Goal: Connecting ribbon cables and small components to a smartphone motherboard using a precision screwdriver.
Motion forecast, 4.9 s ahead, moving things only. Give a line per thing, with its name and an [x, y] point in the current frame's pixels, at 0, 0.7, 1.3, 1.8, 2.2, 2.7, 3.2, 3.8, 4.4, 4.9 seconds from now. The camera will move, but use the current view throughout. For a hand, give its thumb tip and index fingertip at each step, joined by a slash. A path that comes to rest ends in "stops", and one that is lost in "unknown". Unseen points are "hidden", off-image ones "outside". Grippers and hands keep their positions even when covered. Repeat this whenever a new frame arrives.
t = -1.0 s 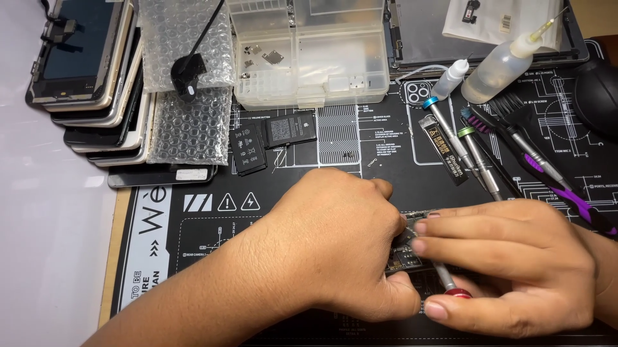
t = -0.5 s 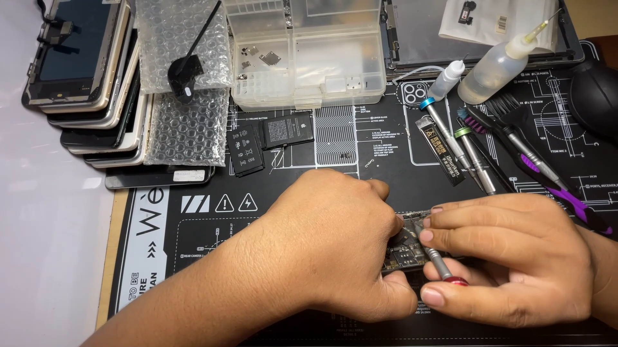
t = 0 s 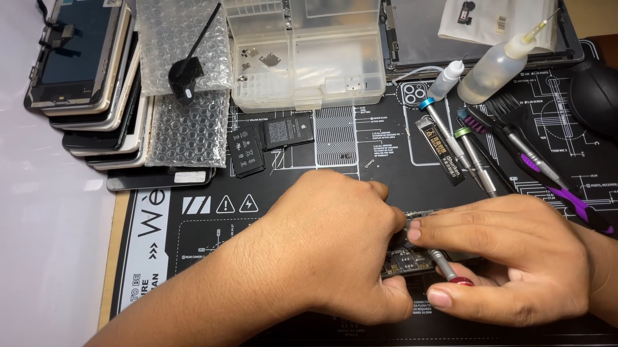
silver precision screwdriver with red cap: [437, 257] [447, 254] [450, 248] [498, 168] [437, 143] [409, 128] [403, 126] [428, 129] [467, 125] [470, 141]
opened smartphone with exposed motherboard: [402, 250] [405, 251] [406, 251] [422, 254] stops
left hand: [408, 289]/[379, 250] [397, 303]/[361, 257] [399, 303]/[359, 255] [392, 301]/[383, 242] [394, 265]/[389, 245] [388, 261]/[385, 249] [388, 257]/[386, 247] [386, 259]/[386, 247] [383, 257]/[380, 247] [380, 258]/[379, 252]
right hand: [436, 300]/[415, 236] [456, 293]/[426, 234] [460, 273]/[438, 229] [482, 183]/outside [425, 156]/[437, 141] [412, 139]/[407, 131] [413, 139]/[401, 129] [433, 136]/[431, 128] [474, 121]/[514, 65] [468, 132]/[504, 71]

